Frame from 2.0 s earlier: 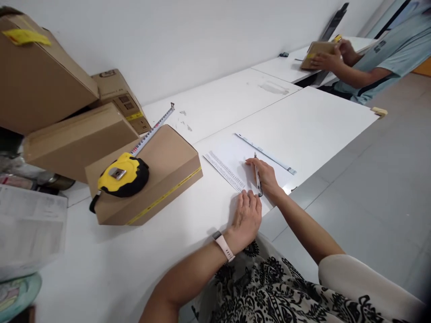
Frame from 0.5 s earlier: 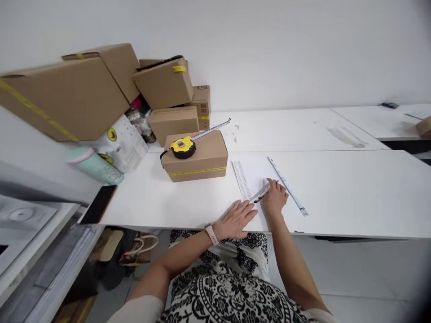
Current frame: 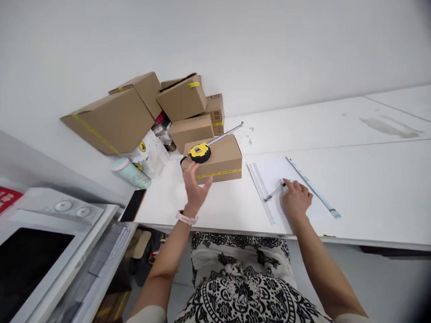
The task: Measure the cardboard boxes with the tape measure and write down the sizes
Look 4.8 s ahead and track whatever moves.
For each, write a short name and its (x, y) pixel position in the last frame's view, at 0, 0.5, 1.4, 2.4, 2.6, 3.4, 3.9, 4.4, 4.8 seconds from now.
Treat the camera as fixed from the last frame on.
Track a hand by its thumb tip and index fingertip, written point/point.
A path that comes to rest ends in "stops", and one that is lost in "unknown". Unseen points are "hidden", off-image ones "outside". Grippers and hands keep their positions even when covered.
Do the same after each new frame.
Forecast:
yellow and black tape measure: (199, 153) (200, 151) (171, 177) (174, 171) (176, 173) (160, 177) (158, 178) (201, 248) (248, 261)
cardboard box with yellow tape stripe: (217, 161) (217, 161) (219, 172) (216, 180) (211, 181) stops
black and clear pen: (273, 193) (273, 181) stops
left hand: (213, 178)/(202, 165) (208, 158)/(194, 146) (160, 175)/(170, 168) (177, 165)/(177, 165) (177, 167)/(178, 167) (160, 171)/(162, 175) (160, 175)/(162, 176) (193, 245)/(209, 232) (249, 253)/(258, 246)
right hand: (289, 191)/(284, 180) (289, 190)/(286, 182) (252, 179)/(248, 172) (251, 187)/(254, 172) (235, 188)/(238, 171) (236, 187)/(235, 175) (239, 185)/(238, 173) (254, 144)/(245, 140) (237, 151)/(232, 148)

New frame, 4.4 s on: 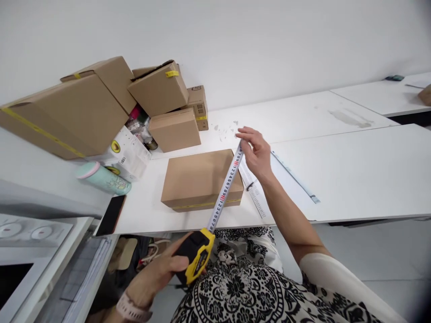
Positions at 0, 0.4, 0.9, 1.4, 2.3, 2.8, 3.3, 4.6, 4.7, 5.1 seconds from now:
yellow and black tape measure: (195, 256) (247, 264) (249, 269) (230, 265) (149, 210) (230, 265) (243, 266) (251, 236) (252, 238) (254, 242)
cardboard box with yellow tape stripe: (201, 180) (201, 180) (201, 180) (201, 180) (213, 183) (207, 179) (207, 179) (208, 185) (208, 186) (207, 190)
left hand: (186, 256)/(203, 236) (249, 258)/(256, 246) (255, 265)/(256, 248) (228, 288)/(236, 235) (136, 221)/(140, 191) (220, 258)/(242, 244) (245, 253)/(255, 246) (269, 245)/(248, 211) (270, 246)/(249, 211) (274, 253)/(249, 214)
right hand: (243, 138)/(233, 134) (225, 146)/(218, 144) (223, 149)/(218, 149) (244, 132)/(237, 130) (251, 178)/(252, 164) (245, 143)/(241, 136) (221, 142)/(219, 147) (225, 147)/(219, 149) stops

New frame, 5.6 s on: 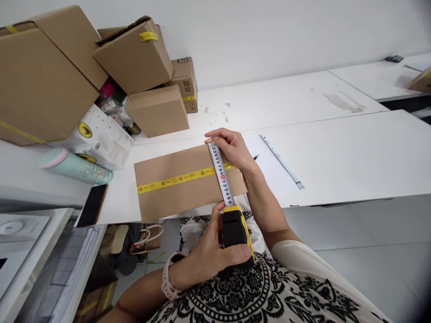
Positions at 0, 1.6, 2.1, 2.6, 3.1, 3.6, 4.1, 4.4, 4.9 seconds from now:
yellow and black tape measure: (236, 235) hidden (161, 166) (167, 175) (165, 151) stops
cardboard box with yellow tape stripe: (189, 181) (183, 170) (177, 159) stops
black and clear pen: (256, 158) (256, 158) (256, 158) (247, 165) (253, 158) (278, 171) (264, 177) (260, 180) (259, 179)
white paper pad with blue binding: (273, 168) (273, 168) (273, 168) (273, 168) (273, 168) (261, 168) stops
right hand: (210, 136)/(205, 138) (227, 186)/(225, 165) (220, 149)/(218, 145) (259, 163)/(247, 157) (262, 162)/(259, 164) (266, 174)/(264, 175) (246, 177)/(249, 182) (246, 181)/(250, 182) (247, 182)/(252, 187)

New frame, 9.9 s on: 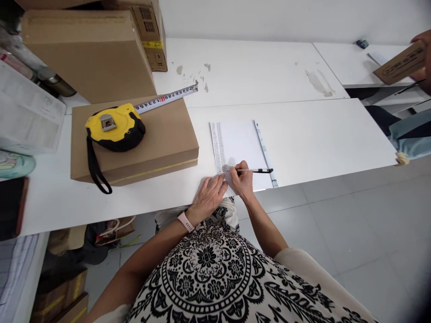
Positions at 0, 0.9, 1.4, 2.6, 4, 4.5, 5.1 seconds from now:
yellow and black tape measure: (115, 127) (115, 127) (115, 127) (83, 131) (14, 167) (15, 167) outside
black and clear pen: (252, 170) (255, 170) (233, 166) (240, 165) stops
left hand: (222, 194)/(226, 182) (222, 194)/(227, 182) (218, 194)/(217, 178) (74, 121)/(57, 114) outside/(11, 160) outside/(10, 160) outside
right hand: (231, 167)/(236, 172) (232, 165)/(237, 171) (245, 162)/(237, 148) (186, 151)/(195, 121) (174, 151)/(178, 131) (173, 151)/(184, 112) (183, 138)/(191, 104)

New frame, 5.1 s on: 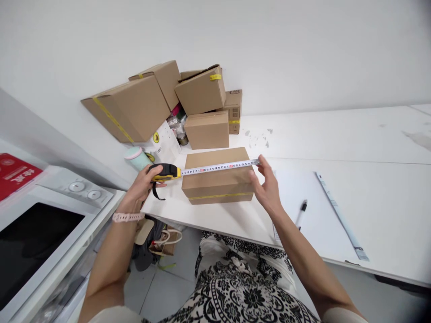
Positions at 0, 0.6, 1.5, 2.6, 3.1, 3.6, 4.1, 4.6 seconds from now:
yellow and black tape measure: (165, 172) (245, 229) (261, 233) (245, 238) (240, 235) (178, 210) (175, 190) (214, 250)
cardboard box with yellow tape stripe: (218, 176) (218, 176) (218, 176) (218, 176) (218, 176) (218, 176) (226, 185) (228, 176)
left hand: (164, 166)/(163, 168) (247, 223)/(253, 227) (267, 223)/(267, 228) (248, 227)/(256, 238) (239, 228)/(252, 238) (183, 214)/(179, 198) (161, 197)/(179, 170) (204, 235)/(229, 239)
right hand: (250, 172)/(259, 152) (237, 141)/(231, 140) (234, 147)/(232, 147) (235, 145)/(240, 152) (238, 139)/(238, 148) (261, 185)/(255, 180) (261, 181)/(263, 160) (264, 153)/(263, 140)

